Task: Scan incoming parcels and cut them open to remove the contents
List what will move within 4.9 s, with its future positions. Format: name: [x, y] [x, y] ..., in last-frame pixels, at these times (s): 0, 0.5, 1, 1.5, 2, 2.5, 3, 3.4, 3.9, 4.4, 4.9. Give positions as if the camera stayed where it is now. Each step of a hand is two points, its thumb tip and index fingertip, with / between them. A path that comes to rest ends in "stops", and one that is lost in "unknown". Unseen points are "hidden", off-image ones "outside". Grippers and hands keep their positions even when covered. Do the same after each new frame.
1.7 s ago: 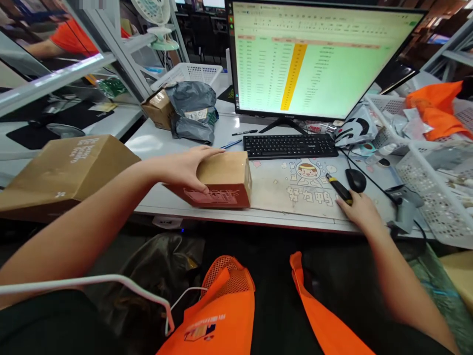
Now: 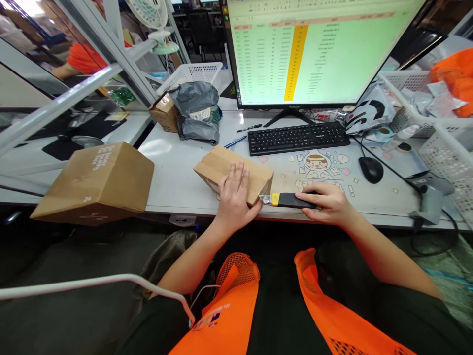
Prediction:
small cardboard parcel: [234, 175] [232, 174] [199, 178] [227, 172] [245, 180] [246, 177] [249, 179] [274, 175] [278, 173] [279, 176] [280, 177]
black and yellow utility knife: [291, 200] [300, 180] [338, 185] [340, 189] [299, 211] [307, 202] [320, 182] [321, 182] [283, 179] [392, 174] [354, 182]
left hand: [260, 197]/[250, 167] [261, 198]/[255, 173] [175, 204]/[162, 184] [203, 190]/[191, 162] [243, 200]/[246, 180] [269, 205]/[255, 187] [260, 207]/[250, 180] [258, 193]/[255, 180] [264, 192]/[264, 182] [265, 180]/[264, 174] [277, 167]/[288, 149]
right hand: [301, 205]/[294, 196] [310, 184]/[304, 173] [339, 193]/[339, 184] [343, 195]/[341, 186] [309, 219]/[303, 208] [315, 209]/[308, 200] [327, 189]/[324, 179] [335, 193]/[333, 181] [287, 182]/[290, 173] [384, 176]/[392, 175] [309, 163]/[305, 156]

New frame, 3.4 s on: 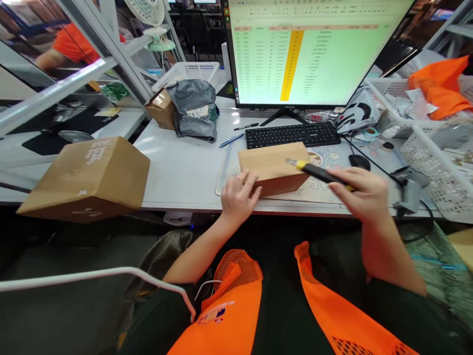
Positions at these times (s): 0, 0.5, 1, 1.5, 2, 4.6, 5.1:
black and yellow utility knife: [318, 173] [284, 171] [378, 169] [342, 177] stops
left hand: [259, 186]/[255, 174] [264, 185]/[265, 175] [266, 172]/[265, 168] [276, 161]/[286, 145] [280, 139]/[269, 146] unknown
right hand: [330, 183]/[328, 172] [287, 174]/[289, 166] [372, 171]/[378, 170] [306, 157]/[301, 152] [310, 166]/[316, 157] unknown

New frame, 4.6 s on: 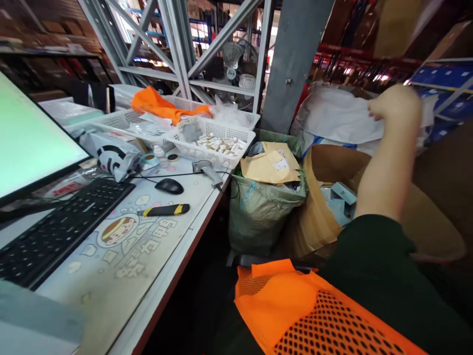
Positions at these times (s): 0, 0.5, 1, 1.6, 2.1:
gray barcode scanner: [208, 172] [208, 172] [197, 194] [179, 233] [141, 290]

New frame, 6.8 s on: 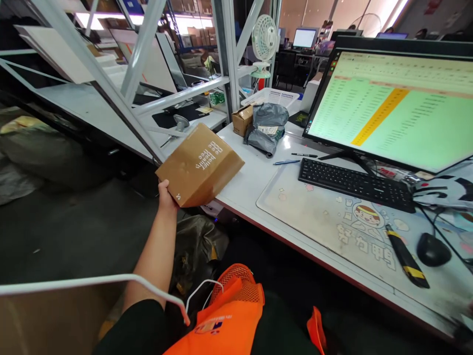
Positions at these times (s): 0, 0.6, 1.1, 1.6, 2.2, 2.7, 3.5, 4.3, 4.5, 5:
large cardboard parcel with white lettering: hidden [253, 205] [297, 181] [322, 178] [317, 182] [266, 184] [280, 173] [272, 177] [272, 178] [268, 177]
gray barcode scanner: hidden [326, 266] [392, 241] [355, 273] [414, 294] outside stops
black and yellow utility knife: [406, 256] [406, 256] [406, 256] [406, 256] [406, 256] [406, 256] hidden [319, 228] [301, 221] [305, 210]

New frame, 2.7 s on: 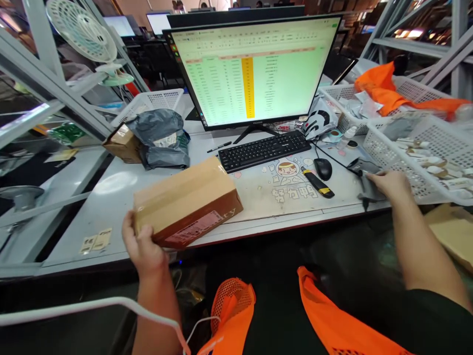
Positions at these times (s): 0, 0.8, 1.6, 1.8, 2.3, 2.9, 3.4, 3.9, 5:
large cardboard parcel with white lettering: [188, 205] [180, 194] [178, 202] [179, 202] [172, 205] [138, 214] [114, 223] [187, 205] [204, 204]
black and yellow utility knife: [318, 183] hidden [231, 231] [212, 238] [211, 224] [290, 199] [291, 198] [276, 223] [293, 189]
left hand: [148, 225]/[130, 211] [227, 215]/[209, 197] [185, 228]/[186, 212] [185, 228]/[187, 212] [184, 231]/[188, 215] [154, 234]/[133, 224] [28, 261]/[9, 269] [116, 200]/[131, 194] [195, 222]/[177, 202]
right hand: [366, 174]/[372, 177] [287, 155]/[292, 150] [251, 231]/[240, 217] [234, 233]/[222, 219] [237, 217]/[228, 203] [292, 203]/[292, 191] [291, 204]/[291, 193] [283, 223]/[278, 211] [296, 190]/[292, 177]

